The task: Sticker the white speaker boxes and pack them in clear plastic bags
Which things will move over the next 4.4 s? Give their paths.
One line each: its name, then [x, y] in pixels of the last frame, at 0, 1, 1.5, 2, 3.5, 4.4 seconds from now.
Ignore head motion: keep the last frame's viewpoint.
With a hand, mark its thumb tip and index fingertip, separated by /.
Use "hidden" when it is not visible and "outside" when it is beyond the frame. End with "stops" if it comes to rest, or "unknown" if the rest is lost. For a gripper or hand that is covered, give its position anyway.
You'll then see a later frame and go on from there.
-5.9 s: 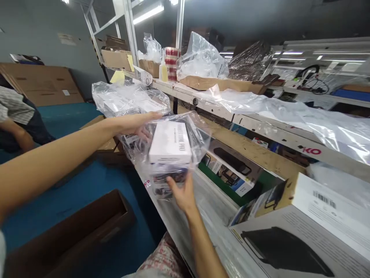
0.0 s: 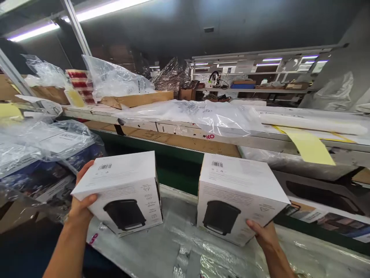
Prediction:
white speaker box: [237, 197] hidden hidden [198, 216] stops
white speaker box: [123, 192] [176, 186] [205, 183] stops

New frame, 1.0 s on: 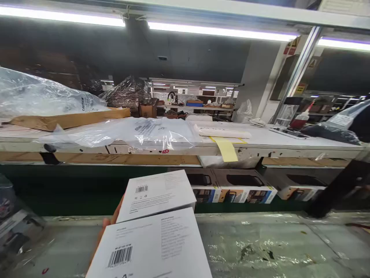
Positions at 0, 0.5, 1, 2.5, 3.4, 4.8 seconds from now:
white speaker box: [132, 211] [164, 197] stops
small clear sticker: hidden hidden hidden hidden [222, 141] [155, 188]

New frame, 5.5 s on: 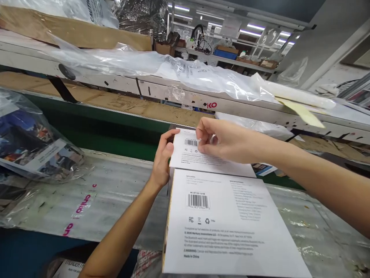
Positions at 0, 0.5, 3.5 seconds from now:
left hand: [170, 143]/[179, 133] [163, 162]/[174, 140] [25, 248]/[48, 175]
right hand: [203, 149]/[201, 143] [217, 157]/[213, 149] unknown

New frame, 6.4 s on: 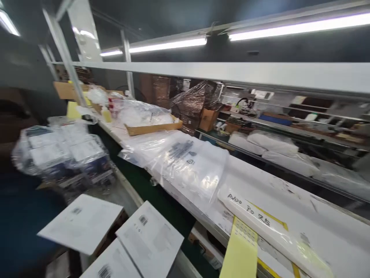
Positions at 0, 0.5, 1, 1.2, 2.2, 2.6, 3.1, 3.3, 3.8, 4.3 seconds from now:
white speaker box: [110, 265] [110, 265] [110, 265] [110, 265] [110, 265] [110, 265] [110, 265] [110, 265] outside outside
clear plastic bag with warning print: hidden hidden hidden [157, 144] [29, 244] outside hidden hidden outside hidden

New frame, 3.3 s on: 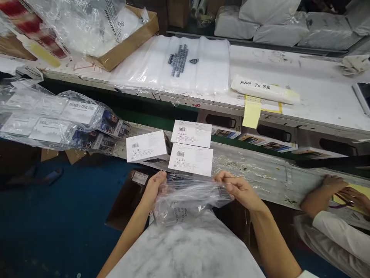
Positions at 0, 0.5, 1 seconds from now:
white speaker box: [191, 161] [193, 161] [215, 177]
clear plastic bag with warning print: [188, 199] [190, 185] [211, 201]
left hand: [168, 174]/[163, 183] [170, 167]/[175, 165] [192, 166]/[182, 172]
right hand: [224, 187]/[229, 197] [215, 162]/[208, 165] [236, 181]/[247, 189]

